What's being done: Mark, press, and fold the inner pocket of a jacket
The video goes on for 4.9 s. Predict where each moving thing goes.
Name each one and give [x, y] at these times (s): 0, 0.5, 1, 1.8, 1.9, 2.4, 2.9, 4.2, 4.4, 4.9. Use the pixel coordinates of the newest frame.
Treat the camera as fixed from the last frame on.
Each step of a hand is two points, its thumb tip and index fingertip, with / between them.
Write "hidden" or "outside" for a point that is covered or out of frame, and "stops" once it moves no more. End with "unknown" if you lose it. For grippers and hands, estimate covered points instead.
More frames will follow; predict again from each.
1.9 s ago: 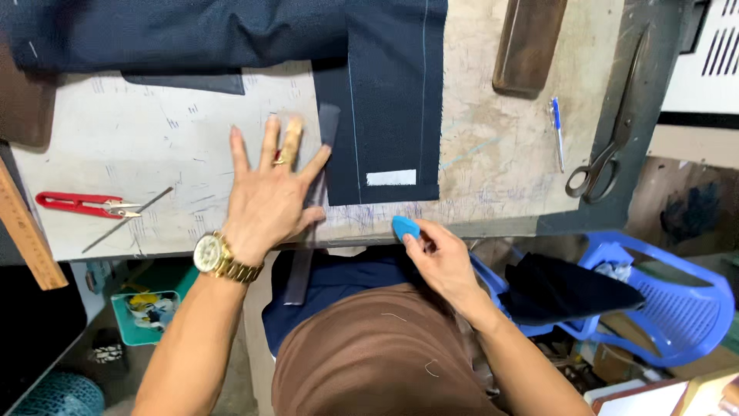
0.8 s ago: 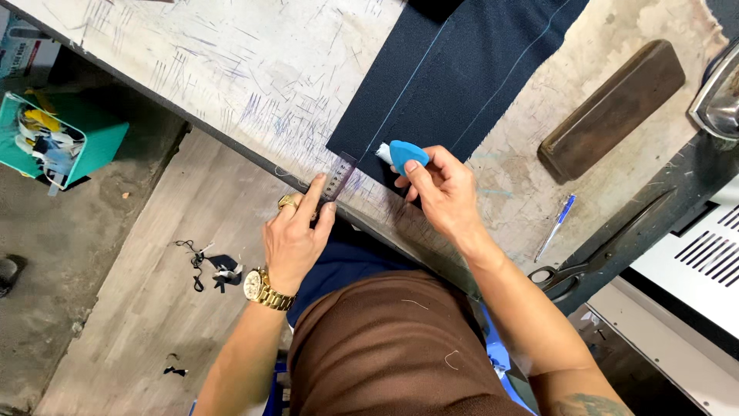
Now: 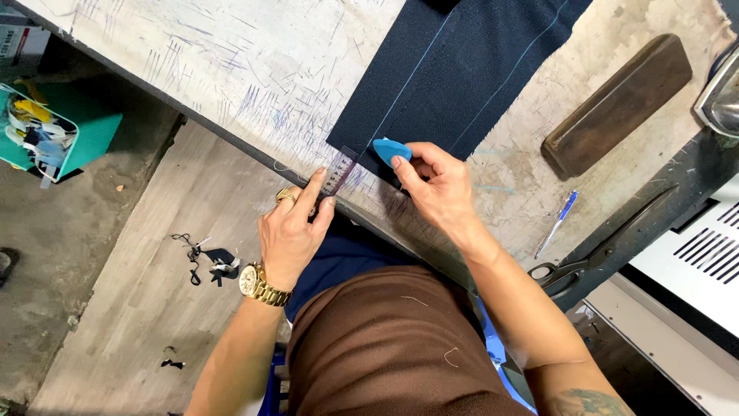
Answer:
blue tailor's chalk: [391, 151] [363, 155] [485, 195] [375, 215] [371, 210] [367, 197] [382, 196] [383, 224] [446, 243] [506, 234]
clear plastic ruler: [336, 179] [337, 181] [281, 140] [377, 163] [370, 156] [370, 159] [371, 158] [468, 141] stops
left hand: [328, 198]/[324, 172] [330, 198]/[326, 172] [289, 143]/[288, 137] [343, 153]/[392, 176] [341, 150]/[385, 170] [342, 148]/[381, 169] [343, 145]/[380, 168] outside outside [449, 181]/[490, 159]
right hand: [399, 162]/[398, 157] [366, 163]/[370, 156] [477, 202]/[484, 202] [374, 218]/[374, 214] [368, 211]/[364, 208] [363, 201]/[372, 205] [380, 195]/[389, 204] [385, 228]/[395, 232] [445, 247]/[452, 248] [510, 240]/[515, 237]

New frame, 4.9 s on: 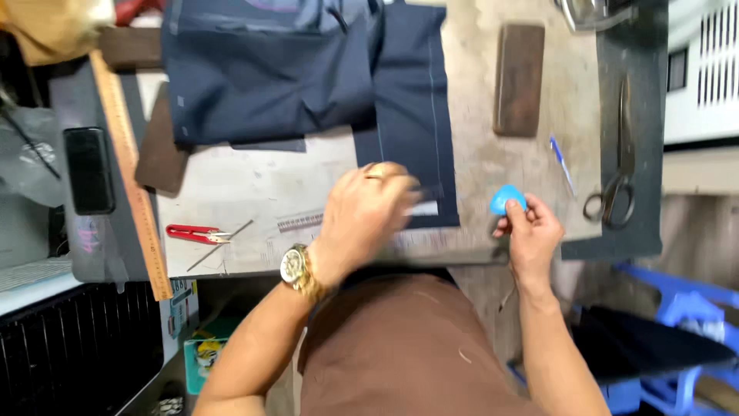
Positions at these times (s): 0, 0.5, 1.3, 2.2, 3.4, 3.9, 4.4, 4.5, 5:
blue tailor's chalk: [507, 200] [227, 29] hidden hidden hidden hidden hidden hidden hidden
clear plastic ruler: [318, 217] [332, 209] [140, 210] [138, 234] stops
navy jacket with satin lining: [312, 81] [312, 81] [312, 81] [320, 66] [317, 130] stops
left hand: [409, 202]/[411, 178] [327, 224]/[321, 220] [127, 234]/[120, 228] [303, 71]/[297, 61] [219, 197]/[198, 193] [221, 201]/[213, 214] [218, 199]/[203, 217] [219, 199]/[199, 218] [222, 201]/[196, 218]
right hand: [511, 202]/[517, 197] [236, 36]/[236, 36] [193, 64]/[213, 82] [451, 159]/[446, 156] [415, 212]/[420, 202] [398, 224]/[403, 220] [432, 219]/[430, 219] [426, 222]/[421, 217] [381, 179]/[369, 161]

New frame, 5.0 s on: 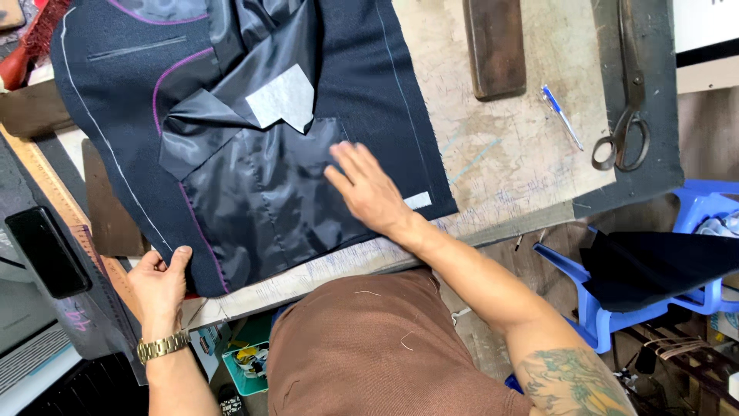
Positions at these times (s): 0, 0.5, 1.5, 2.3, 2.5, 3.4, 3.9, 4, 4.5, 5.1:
brown rectangular pressing block: [495, 44] [495, 44] [495, 44] [358, 167] [365, 165] [297, 213] [267, 233] [271, 233] [334, 182] [330, 135]
steam iron: outside outside outside outside outside outside [353, 165] [354, 159] [378, 123] outside
left hand: [185, 249]/[161, 278] [299, 173]/[284, 153] [300, 170]/[291, 148] [345, 206]/[337, 184] [371, 187]/[366, 151] [316, 227]/[279, 218] [287, 249]/[245, 246] [290, 247]/[248, 244] [347, 202]/[317, 188] [355, 139]/[323, 131]
right hand: [348, 185]/[329, 170] [338, 159]/[335, 142] [358, 120]/[353, 107] [364, 196]/[355, 171] [447, 11]/outside outside [327, 202]/[347, 172] [325, 187]/[350, 160] [354, 128]/[386, 105] outside

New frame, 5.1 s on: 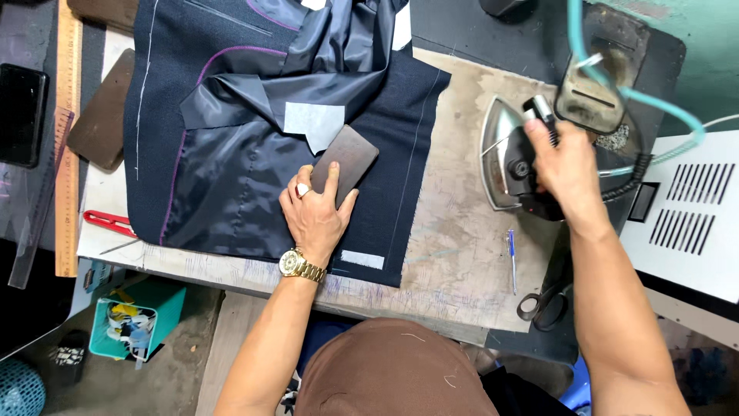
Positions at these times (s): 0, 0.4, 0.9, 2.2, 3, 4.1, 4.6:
brown rectangular pressing block: [337, 171] [389, 203] [351, 178] [341, 180] stops
steam iron: [525, 159] [544, 138] [536, 142] [519, 153] [479, 227] [346, 253] [344, 259]
left hand: [355, 187]/[334, 167] [397, 225]/[387, 196] [358, 201]/[351, 173] [320, 262]/[313, 248] [315, 280]/[319, 270] [321, 264]/[314, 266] [322, 264]/[298, 239]
right hand: [529, 121]/[537, 146] [574, 100]/[581, 92] [533, 181]/[546, 154] [526, 184]/[545, 136] [510, 195]/[516, 207] [341, 260]/[350, 229] [338, 269]/[348, 239]

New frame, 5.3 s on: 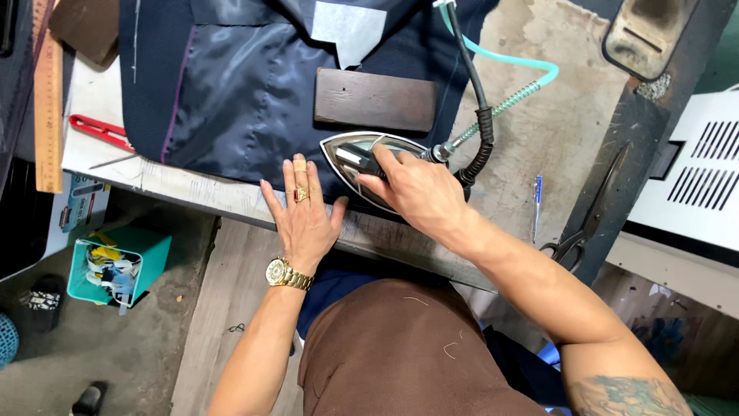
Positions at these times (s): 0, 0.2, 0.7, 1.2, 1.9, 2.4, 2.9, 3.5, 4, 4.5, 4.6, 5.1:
navy jacket with satin lining: [289, 69] [289, 69] [289, 69] [289, 69] [289, 69] [289, 69] [289, 69] [289, 69] [289, 69] [317, 32] [315, 24] [310, 44]
brown rectangular pressing block: [375, 101] [375, 101] [375, 101] [375, 101] [374, 116] [361, 146] [370, 130] [343, 113] stops
steam iron: [379, 168] [391, 164] [376, 168] [558, 107] [581, 93] stops
left hand: [345, 198]/[311, 162] [345, 197]/[311, 162] [344, 198]/[311, 163] [344, 199]/[310, 164] [342, 200]/[306, 166] [320, 197]/[301, 172] [237, 164]/[237, 151] [197, 86]/[201, 67] outside outside outside [252, 35]/outside
right hand: [363, 180]/[376, 150] [377, 173]/[388, 146] [362, 182]/[375, 151] [572, 78]/[575, 87] [387, 146]/[352, 114] [375, 167]/[342, 161] [374, 158]/[355, 142] [397, 157]/[415, 147] [345, 122]/[363, 115] [395, 34]/[397, 8] [447, 100]/[485, 83] [273, 75]/[288, 59]

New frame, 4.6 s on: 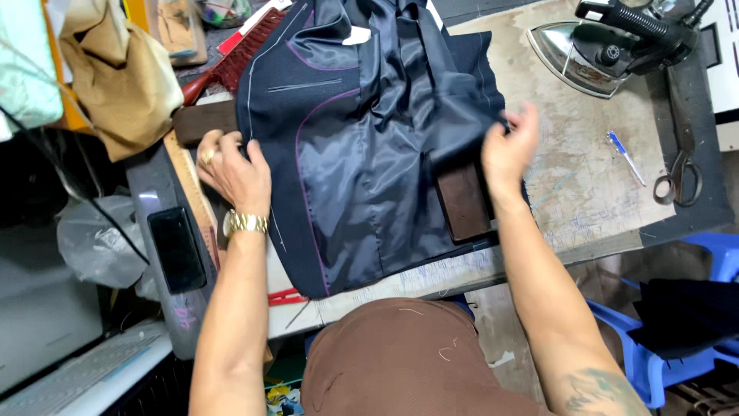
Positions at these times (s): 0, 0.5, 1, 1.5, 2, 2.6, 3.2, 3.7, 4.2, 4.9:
brown rectangular pressing block: [464, 199] [464, 199] [461, 187] [521, 175] [558, 190] [560, 173] [578, 170] stops
brown rectangular pressing block: [217, 202] [217, 202] [241, 194] [239, 209] [239, 209] [239, 209] [239, 209] [239, 209] [232, 203] [372, 181]
left hand: [255, 146]/[242, 140] [346, 180]/[335, 148] [274, 205]/[241, 182] [340, 215]/[328, 188] [368, 222]/[363, 196] [304, 282]/[296, 261] [345, 273]/[337, 260] [364, 205]/[357, 189] [255, 216]/[228, 209] [368, 207]/[376, 181]
right hand: [499, 131]/[524, 103] [370, 196]/[374, 179] [441, 203]/[458, 183] [506, 196]/[523, 173] [443, 220]/[441, 208] [540, 192]/[559, 176] [523, 151]/[527, 137] [409, 221]/[405, 208] [391, 212]/[392, 200] [485, 217]/[485, 209]

